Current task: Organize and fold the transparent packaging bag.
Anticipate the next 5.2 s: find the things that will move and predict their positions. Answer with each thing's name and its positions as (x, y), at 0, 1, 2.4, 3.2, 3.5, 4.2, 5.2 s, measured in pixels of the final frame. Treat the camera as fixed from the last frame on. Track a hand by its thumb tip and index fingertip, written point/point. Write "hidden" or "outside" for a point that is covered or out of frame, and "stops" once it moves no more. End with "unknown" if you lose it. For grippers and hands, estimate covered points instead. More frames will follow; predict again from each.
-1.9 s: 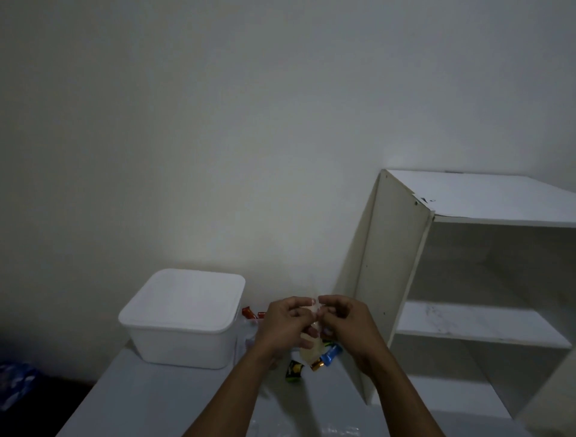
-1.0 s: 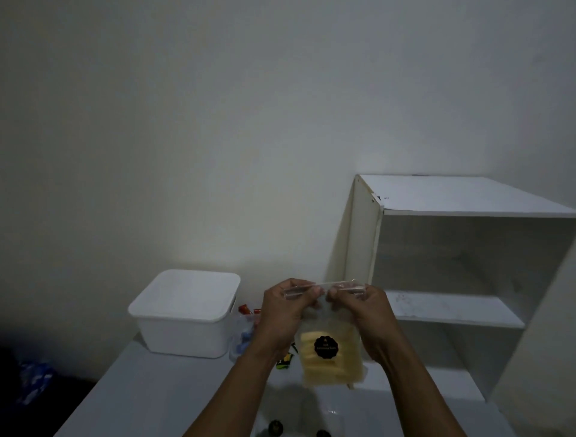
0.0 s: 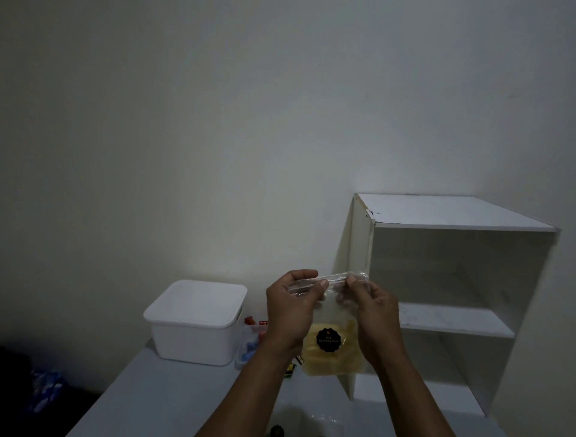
clear zip bag of pale yellow sticks: (331, 332) (346, 335) (338, 320) (322, 367) (318, 375) (318, 362) (310, 361)
left hand: (324, 282)/(318, 274) (328, 283)/(323, 267) (324, 271)/(329, 274) (326, 319)/(322, 315) (323, 332)/(324, 324) (322, 351)/(323, 345) (305, 331)/(308, 326)
right hand: (350, 276)/(337, 283) (337, 280)/(331, 291) (354, 265)/(346, 277) (344, 306)/(330, 329) (330, 327)/(324, 337) (329, 338)/(324, 340) (309, 376)/(313, 346)

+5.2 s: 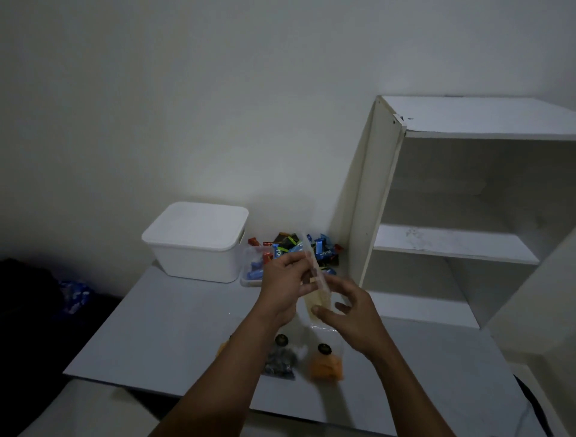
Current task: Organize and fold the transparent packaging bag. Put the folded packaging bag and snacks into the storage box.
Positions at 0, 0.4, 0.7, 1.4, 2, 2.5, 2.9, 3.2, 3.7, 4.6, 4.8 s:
clear zip bag of pale yellow sticks: (315, 290) (291, 282) (253, 287) (197, 330) (194, 332) stops
white storage box lid: (197, 224) (197, 224) (197, 224) (197, 224) (197, 224) (197, 224) (196, 224) (199, 221) (193, 209) (189, 196) (160, 204)
left hand: (310, 261)/(314, 256) (276, 268)/(276, 258) (236, 290)/(236, 273) (189, 337)/(188, 320) (188, 342)/(185, 324) (200, 267)/(198, 258) (213, 250)/(213, 233) (212, 242)/(212, 227) (203, 223)/(204, 215) (160, 228)/(144, 206) (135, 242)/(113, 222)
right hand: (314, 306)/(318, 276) (308, 282)/(301, 273) (274, 280)/(276, 271) (209, 344)/(203, 331) (202, 343)/(201, 336) (219, 280)/(229, 271) (215, 257)/(232, 237) (219, 256)/(233, 241) (228, 235)/(231, 223) (208, 218)/(223, 198) (185, 229)/(197, 205)

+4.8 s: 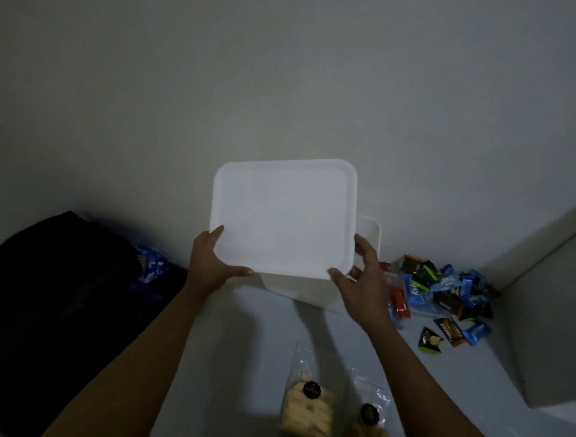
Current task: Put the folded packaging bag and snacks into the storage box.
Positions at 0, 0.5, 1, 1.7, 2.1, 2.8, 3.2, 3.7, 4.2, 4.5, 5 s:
clear zip bag of pale yellow sticks: (311, 396) (311, 396) (311, 396) (311, 396) (311, 396) (325, 390) (319, 388) (346, 373) (352, 271) (350, 221) (329, 237)
clear zip bag of small golden snacks: (369, 414) (369, 414) (369, 414) (369, 414) (369, 414) (368, 425) (370, 425) (406, 391) (437, 298) (416, 237) (367, 232)
white storage box lid: (284, 217) (220, 337) (240, 358) (245, 354) (244, 359) (249, 344) stops
left hand: (255, 274)/(221, 233) (202, 423)/(162, 384) outside/(216, 417) (253, 429)/(238, 396) (253, 420)/(240, 391) (354, 429)/(323, 380) (336, 417)/(321, 370) (346, 379)/(354, 342) (357, 291)/(352, 245) (357, 237)/(353, 194) (333, 240)/(322, 198)
right hand: (331, 272)/(351, 238) (272, 364)/(282, 328) (281, 335)/(298, 315) (266, 396)/(271, 385) (284, 373)/(281, 364) (378, 431)/(395, 435) (378, 436)/(402, 409) (406, 395)/(416, 373) (431, 307)/(469, 275) (412, 239)/(438, 214) (355, 244)/(355, 253)

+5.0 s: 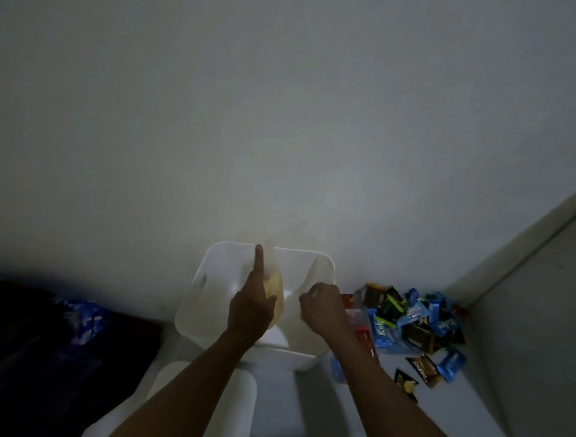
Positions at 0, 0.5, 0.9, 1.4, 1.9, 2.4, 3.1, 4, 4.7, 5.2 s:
clear zip bag of pale yellow sticks: (274, 288) (298, 282) (306, 279) (310, 290) (312, 291) (301, 293) stops
clear zip bag of small golden snacks: (315, 281) (312, 275) (317, 267) hidden hidden hidden hidden hidden hidden hidden
clear zip bag of dark cookies: outside outside outside outside outside outside outside outside (434, 400) (302, 328)
clear zip bag of orange snacks: hidden hidden hidden hidden hidden hidden outside outside (492, 354) (357, 298)
left hand: (278, 293)/(257, 247) (296, 301)/(281, 294) (311, 310)/(303, 297) (315, 320)/(304, 279) (321, 320)/(307, 282) (380, 362)/(374, 329) outside outside (418, 408)/(421, 354) (301, 308)/(270, 301)
right hand: (305, 296)/(306, 306) (301, 285)/(302, 281) (296, 271)/(294, 284) (334, 287)/(333, 275) (339, 286)/(340, 273) (424, 384)/(421, 368) outside outside (523, 390)/(537, 328) (380, 297)/(385, 276)

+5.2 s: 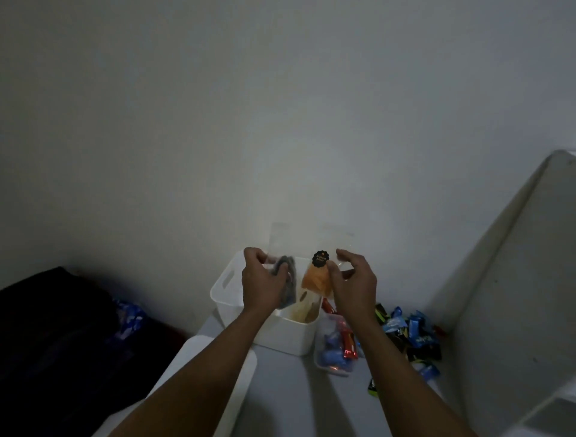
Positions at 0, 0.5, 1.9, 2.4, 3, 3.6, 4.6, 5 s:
clear zip bag of dark cookies: (284, 273) (272, 275) (289, 315) (296, 321) (299, 318) (302, 315) hidden hidden
clear zip bag of orange snacks: (321, 267) (296, 292) (301, 315) hidden hidden (310, 316) hidden hidden
clear tub of red and blue snacks: (336, 346) (336, 346) (336, 346) (336, 346) (336, 346) (341, 342) (343, 345) (335, 361)
clear tub of light blue packets: (374, 339) (374, 339) (374, 339) (374, 339) (374, 339) (374, 339) (383, 329) (401, 328)
left hand: (285, 265)/(267, 256) (272, 258)/(274, 269) (295, 306)/(294, 309) (305, 295)/(304, 296) (324, 282)/(322, 273) (342, 358)/(336, 346) (351, 366)/(348, 352) (342, 381)/(334, 359)
right hand: (331, 262)/(336, 251) (306, 280)/(311, 265) (296, 297)/(305, 294) (309, 297)/(318, 286) (347, 315)/(347, 313) (391, 364)/(392, 367) (393, 336)/(399, 325) (411, 344)/(414, 328)

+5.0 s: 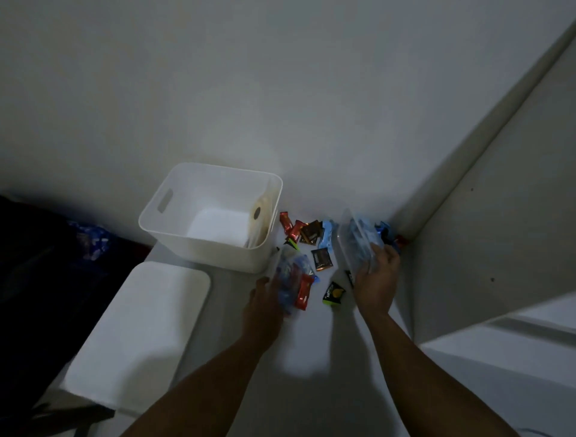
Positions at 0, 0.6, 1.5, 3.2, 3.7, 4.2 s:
clear tub of red and blue snacks: (288, 279) (265, 331) (237, 356) (196, 167) (192, 214) (194, 221)
clear tub of light blue packets: (357, 246) (303, 292) (254, 342) (204, 154) (196, 207) (198, 214)
left hand: (292, 300)/(285, 280) (272, 362)/(270, 343) (246, 363)/(240, 323) (201, 190)/(190, 143) (185, 228)/(195, 196) (197, 225)/(203, 199)
right hand: (366, 261)/(371, 245) (321, 317)/(335, 308) (269, 358)/(297, 338) (201, 194)/(220, 152) (190, 226)/(217, 197) (216, 199)/(201, 219)

